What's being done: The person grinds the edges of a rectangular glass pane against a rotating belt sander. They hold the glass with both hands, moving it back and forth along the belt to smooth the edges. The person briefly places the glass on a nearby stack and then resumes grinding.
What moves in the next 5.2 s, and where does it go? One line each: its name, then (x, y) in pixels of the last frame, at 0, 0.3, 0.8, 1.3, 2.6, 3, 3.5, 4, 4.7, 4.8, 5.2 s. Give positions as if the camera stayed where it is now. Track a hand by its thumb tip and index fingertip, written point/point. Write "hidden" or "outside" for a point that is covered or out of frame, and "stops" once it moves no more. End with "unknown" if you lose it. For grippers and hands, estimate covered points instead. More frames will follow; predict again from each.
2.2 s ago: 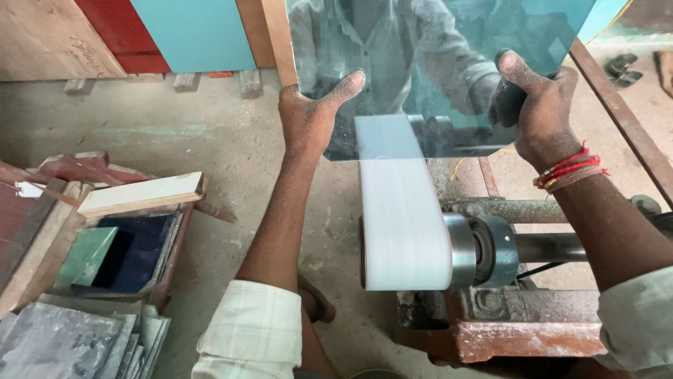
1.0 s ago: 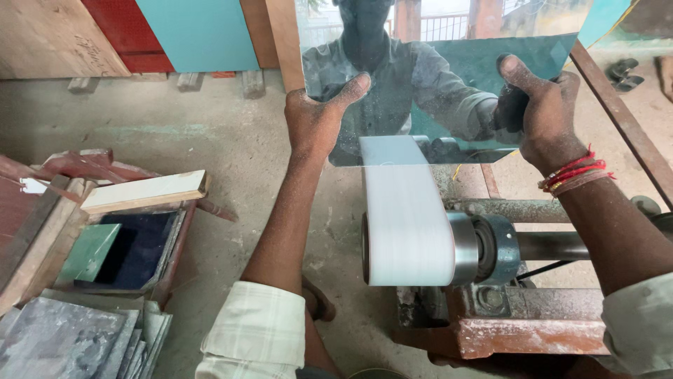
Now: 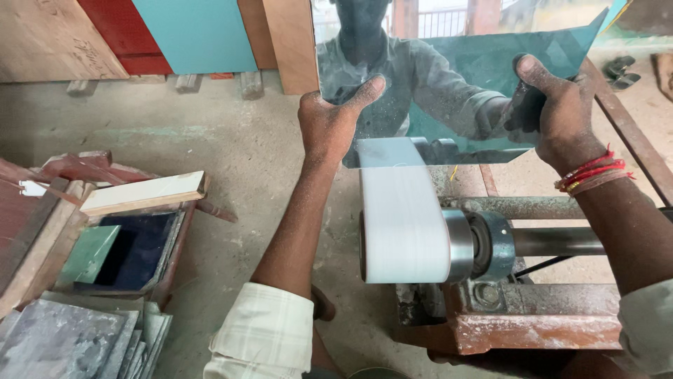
tinted glass pane with clipped corners: (452, 66) (457, 67) (466, 70) (473, 71) (420, 74) (399, 73) (378, 72) (358, 74) (348, 74) stops
left hand: (380, 83)/(349, 99) (383, 84)/(353, 103) (393, 85)/(368, 106) (398, 86)/(382, 93) (352, 86)/(334, 95) (331, 78)/(312, 77) (310, 67)/(297, 91) (291, 75)/(277, 99) (284, 77)/(268, 90) stops
right hand: (524, 64)/(532, 60) (526, 64)/(534, 62) (538, 64)/(574, 64) (542, 60)/(579, 55) (500, 75)/(506, 65) (476, 76)/(483, 61) (457, 76)/(492, 72) (438, 82)/(469, 99) (427, 80)/(464, 73) (426, 78)/(463, 69) (425, 79)/(466, 74)

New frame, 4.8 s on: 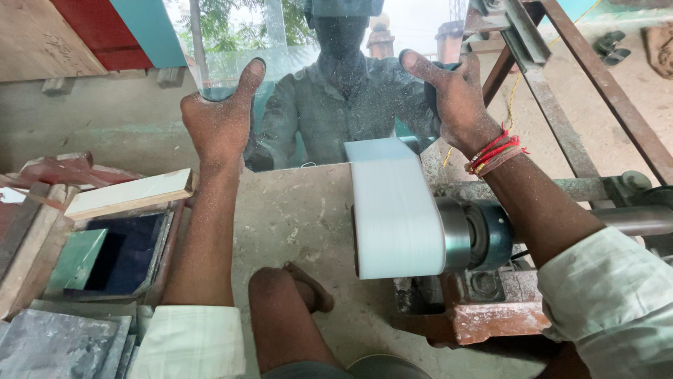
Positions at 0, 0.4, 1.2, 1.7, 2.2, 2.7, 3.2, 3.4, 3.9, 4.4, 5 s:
tinted glass pane with clipped corners: (328, 63) (329, 63) (325, 65) (325, 64) (325, 61) (329, 59) (340, 60) (343, 61) (366, 60) (382, 56) (412, 52)
left hand: (259, 69)/(247, 85) (261, 67)/(249, 85) (255, 73)/(243, 85) (259, 69)/(243, 78) (257, 69)/(237, 73) (265, 68)/(246, 75) (275, 67)/(255, 79) (276, 68)/(256, 76) (296, 69)/(276, 75) (311, 70)/(283, 69) (343, 70)/(317, 77)
right hand: (408, 63)/(447, 52) (407, 64)/(451, 57) (407, 63)/(436, 68) (412, 60)/(431, 59) (417, 64)/(447, 59) (427, 64)/(449, 60) (435, 67)/(441, 64) (438, 63)/(456, 54) (455, 68)/(458, 59) (468, 67)/(470, 51) (498, 66)/(492, 65)

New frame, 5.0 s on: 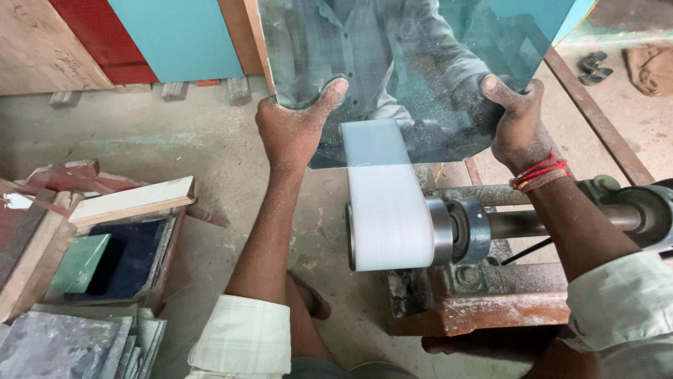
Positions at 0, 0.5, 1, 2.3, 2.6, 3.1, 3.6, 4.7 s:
tinted glass pane with clipped corners: (407, 72) (431, 68) (444, 67) (374, 79) (345, 79) (330, 81) (329, 77) (421, 76)
left hand: (343, 87)/(319, 93) (368, 83)/(347, 86) (383, 80)/(360, 88) (306, 94)/(282, 111) (282, 92)/(255, 103) (265, 95)/(228, 103) (268, 90)/(242, 100) (356, 96)/(336, 97)
right hand: (487, 85)/(483, 84) (584, 40)/(538, 27) (609, 39)/(558, 11) (517, 61)/(470, 83) (495, 62)/(471, 50) (475, 57)/(429, 68) (476, 61)/(432, 62) (576, 58)/(538, 34)

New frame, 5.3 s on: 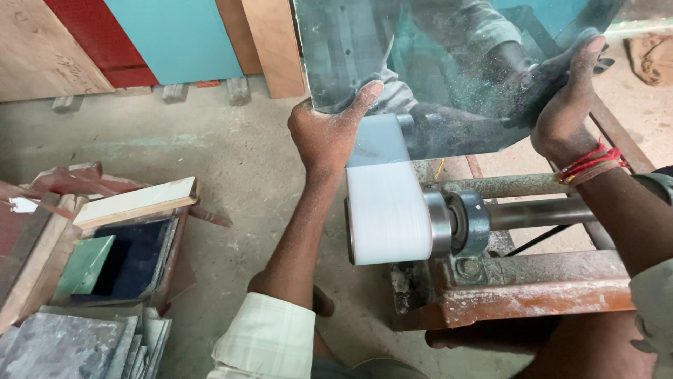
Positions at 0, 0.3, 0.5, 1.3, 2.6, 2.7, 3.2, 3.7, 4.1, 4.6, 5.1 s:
tinted glass pane with clipped corners: (442, 66) (453, 67) (440, 68) (352, 81) (356, 73) (367, 74) (416, 70) (434, 67) (417, 71) (353, 78) (308, 82)
left hand: (378, 88)/(356, 94) (383, 87)/(362, 95) (373, 86)/(353, 92) (281, 100)/(260, 116) (288, 81)/(272, 97) (301, 82)/(284, 96) (352, 81)/(327, 112) (369, 81)/(340, 111) (354, 81)/(333, 107) (286, 91)/(272, 101) (245, 97)/(233, 102)
right hand: (604, 50)/(572, 27) (609, 54)/(562, 31) (600, 54)/(559, 33) (503, 50)/(462, 83) (478, 52)/(456, 87) (498, 54)/(470, 78) (549, 48)/(505, 83) (575, 44)/(529, 77) (554, 35)/(514, 93) (470, 40)/(446, 59) (432, 51)/(414, 79)

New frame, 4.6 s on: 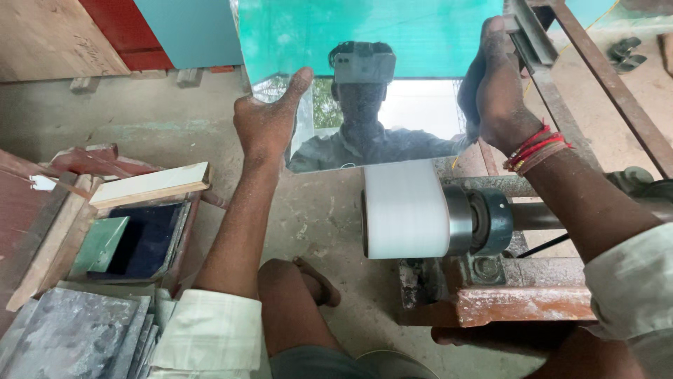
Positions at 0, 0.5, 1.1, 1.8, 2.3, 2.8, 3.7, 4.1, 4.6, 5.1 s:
tinted glass pane with clipped corners: (374, 63) (328, 66) (380, 63) (441, 60) (469, 56) (462, 54) (322, 72) (369, 66) (443, 54) (459, 52)
left hand: (308, 74)/(292, 84) (266, 79)/(253, 84) (311, 73)/(292, 83) (378, 70)/(357, 75) (400, 68)/(377, 79) (389, 72)/(368, 76) (257, 82)/(247, 86) (302, 71)/(290, 95) (374, 63)/(359, 87) (385, 64)/(365, 96)
right hand: (499, 25)/(471, 46) (457, 36)/(435, 67) (526, 43)/(485, 58) (606, 38)/(550, 35) (635, 41)/(587, 33) (636, 39)/(578, 5) (455, 33)/(436, 87) (503, 30)/(473, 77) (591, 30)/(542, 86) (606, 22)/(554, 89)

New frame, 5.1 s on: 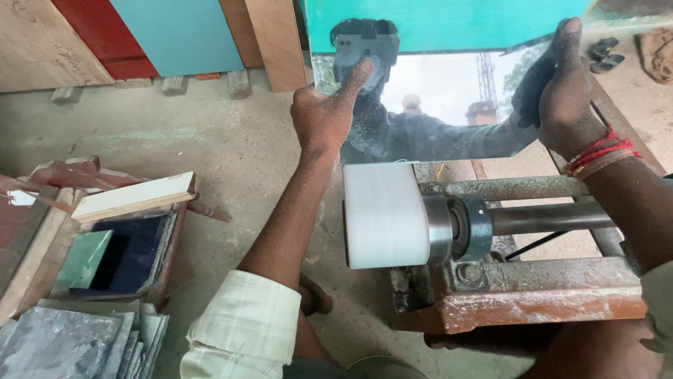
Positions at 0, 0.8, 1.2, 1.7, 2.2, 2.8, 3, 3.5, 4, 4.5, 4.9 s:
tinted glass pane with clipped corners: (442, 58) (322, 75) (335, 73) (420, 67) (477, 64) (394, 68) (368, 72) (320, 78) (352, 74) (445, 63) (462, 62)
left hand: (368, 70)/(349, 102) (251, 92)/(243, 98) (261, 88)/(250, 103) (349, 80)/(330, 87) (398, 79)/(376, 85) (324, 88)/(306, 94) (295, 92)/(280, 99) (250, 100)/(228, 120) (277, 97)/(253, 115) (373, 86)/(355, 87) (391, 73)/(365, 89)
right hand: (584, 28)/(537, 93) (453, 45)/(423, 91) (472, 49)/(443, 60) (572, 54)/(533, 31) (633, 52)/(577, 30) (555, 50)/(516, 41) (526, 56)/(485, 46) (471, 56)/(438, 91) (499, 62)/(483, 42) (604, 61)/(568, 28) (608, 56)/(565, 49)

